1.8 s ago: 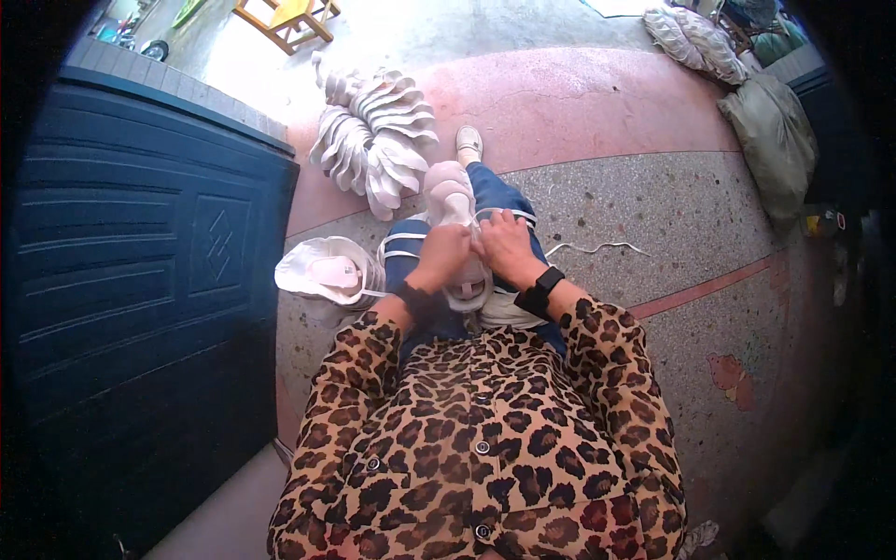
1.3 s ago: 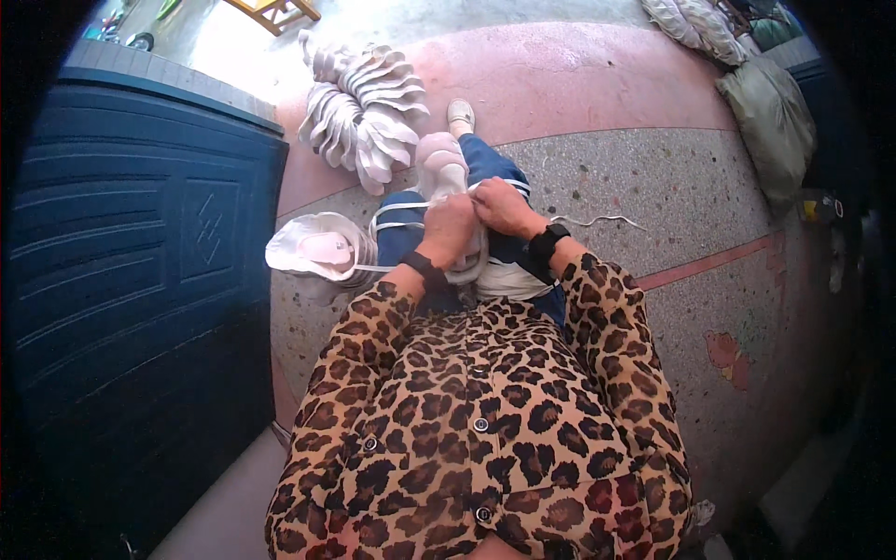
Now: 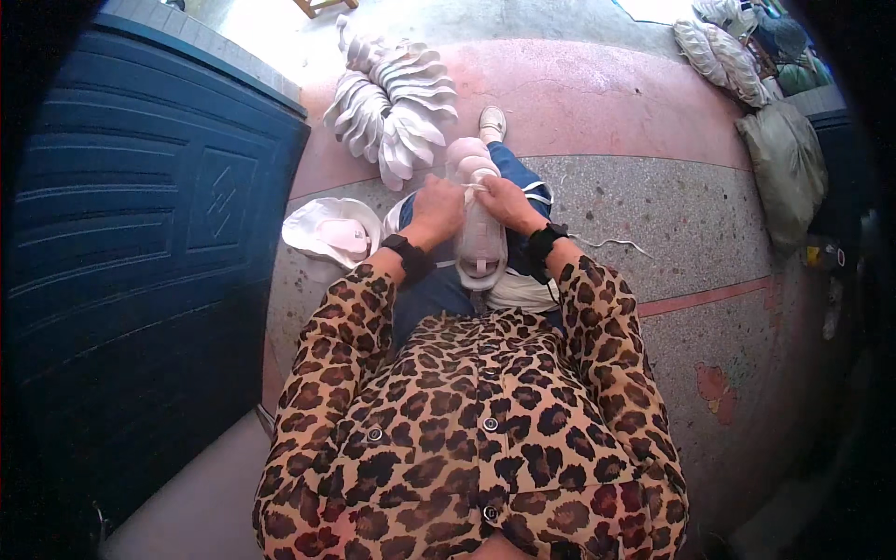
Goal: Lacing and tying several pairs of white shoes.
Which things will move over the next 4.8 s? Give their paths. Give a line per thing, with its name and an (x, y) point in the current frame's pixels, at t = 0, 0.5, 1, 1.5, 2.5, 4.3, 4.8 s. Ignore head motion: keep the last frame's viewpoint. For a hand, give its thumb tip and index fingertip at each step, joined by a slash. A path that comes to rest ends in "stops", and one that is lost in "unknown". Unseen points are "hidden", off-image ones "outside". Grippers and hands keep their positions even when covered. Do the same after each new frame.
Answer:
white shoelace: (472, 188) (481, 192) (472, 201) (497, 197) (486, 181) (617, 181) (622, 155)
left hand: (461, 199)/(457, 202) (469, 201)/(466, 197) (459, 211)/(460, 206) (472, 227)/(477, 212) (483, 195)/(486, 201) (477, 193)/(467, 204) (483, 191)/(474, 187)
right hand: (477, 192)/(482, 190) (486, 183)/(487, 192) (467, 212)/(475, 214) (488, 234)/(490, 230) (490, 186)/(473, 181) unknown

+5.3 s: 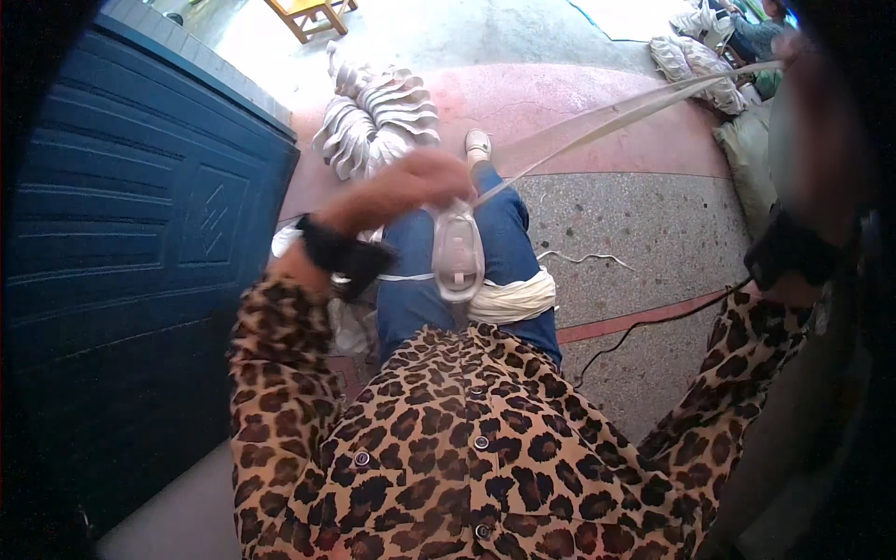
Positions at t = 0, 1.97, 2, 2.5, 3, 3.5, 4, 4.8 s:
white shoelace: (602, 126) (464, 219) (463, 218) (460, 227) (480, 222) (479, 199) (497, 238) (475, 221)
left hand: (467, 186)/(467, 200) (445, 225)/(439, 229) (448, 225)/(440, 230) (435, 249)/(436, 237) (469, 222)/(467, 219) (485, 202)/(481, 197) (451, 235)/(448, 228) (439, 219)/(436, 209)

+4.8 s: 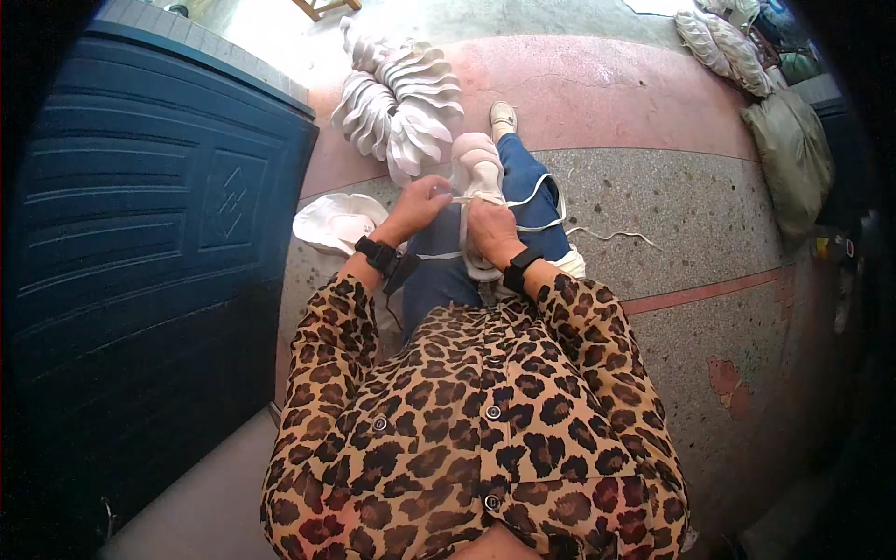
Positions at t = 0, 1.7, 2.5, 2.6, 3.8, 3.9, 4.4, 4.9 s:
white shoelace: (483, 200) (495, 196) (491, 198) (491, 197) (511, 182) (512, 174) (595, 190) (514, 213)
left hand: (449, 200)/(447, 191) (470, 217)/(470, 214) (456, 205)/(455, 207) (458, 205)/(456, 208) (496, 182)/(490, 181) (503, 178)/(498, 175) (484, 187)/(487, 181) (464, 196)/(465, 177)
right hand: (476, 219)/(479, 218) (520, 217)/(523, 221) (511, 215)/(518, 213) (511, 215)/(518, 214) (504, 216)/(505, 215) (501, 214)/(501, 212) (769, 146)/(745, 144) (481, 220)/(475, 224)

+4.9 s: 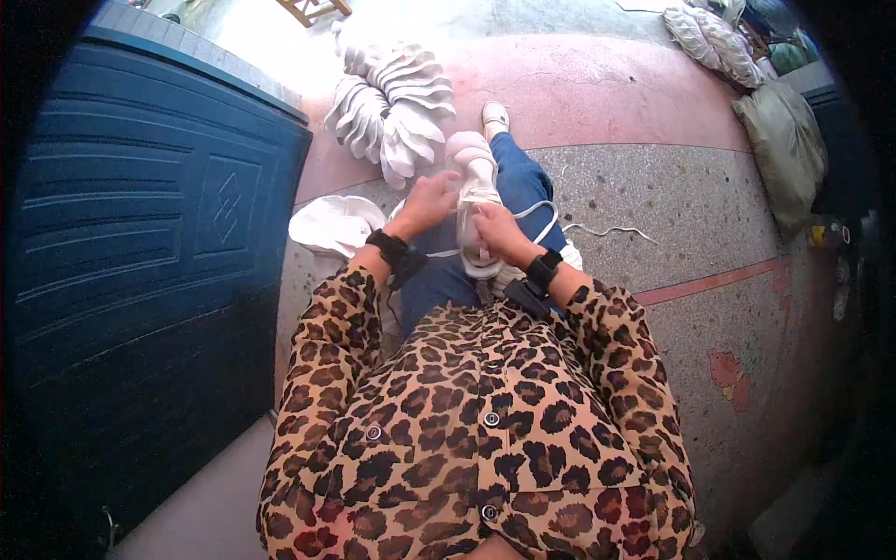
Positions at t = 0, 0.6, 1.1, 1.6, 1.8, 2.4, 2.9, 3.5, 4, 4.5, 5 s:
white shoelace: (507, 213) (555, 178) (584, 188) (462, 205) (454, 204) (486, 204) (486, 205) (490, 203) stops
left hand: (455, 197)/(456, 178) (459, 197)/(458, 188) (479, 209)/(477, 211) (294, 102)/(303, 108) (267, 126)/(274, 123) (474, 221)/(471, 223) (472, 227)/(468, 224) (478, 222)/(478, 219) (479, 221)/(483, 206) (481, 217)/(480, 193) (480, 220)/(485, 190)
right hand: (472, 221)/(467, 225) (676, 114)/(678, 129) (805, 169)/(791, 137) (621, 160)/(617, 168) (523, 214)/(519, 222) (494, 225)/(499, 234) (497, 226)/(502, 232) stops

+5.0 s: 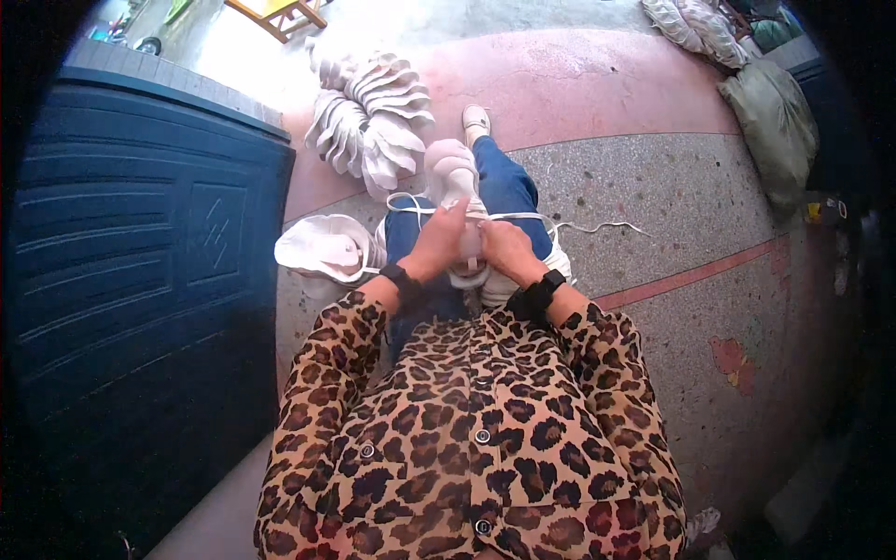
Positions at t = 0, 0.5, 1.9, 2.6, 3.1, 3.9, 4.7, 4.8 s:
white shoelace: (473, 214) (475, 216) (434, 190) (473, 213) (467, 213) (467, 211) (466, 219) (468, 219)
left hand: (461, 231)/(464, 201) (468, 228)/(465, 202) (306, 77)/(320, 74) (459, 213)/(463, 208) (452, 209)/(452, 202) (437, 228)/(432, 222) (438, 229)/(437, 210) (450, 231)/(448, 214)
right hand: (483, 237)/(485, 239) (481, 238)/(485, 239) (480, 226)/(486, 228) (490, 227)/(494, 229) (473, 228)/(475, 229) (461, 223)/(472, 224) (564, 194)/(561, 184) (503, 225)/(499, 212)

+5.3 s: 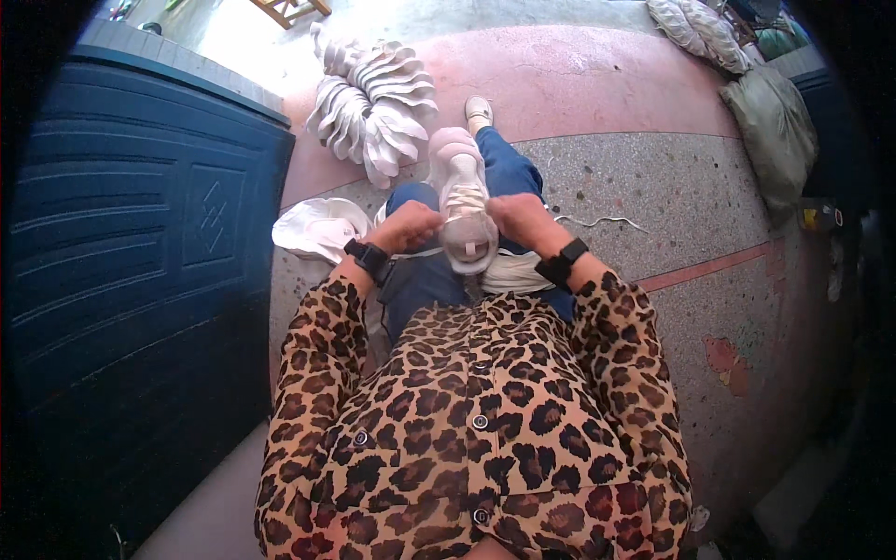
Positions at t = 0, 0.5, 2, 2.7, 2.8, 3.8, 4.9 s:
left hand: (445, 219)/(435, 232) (399, 163)/(407, 183) (388, 187)/(393, 183) (426, 223)/(426, 222) (438, 226)/(436, 227) (449, 230)/(444, 226) (411, 222)/(412, 213)
right hand: (498, 212)/(498, 212) (546, 157)/(541, 146) (505, 215)/(507, 220) (494, 223)/(503, 223) (494, 225)/(503, 225) (492, 223)/(489, 219) (460, 221)/(455, 227)

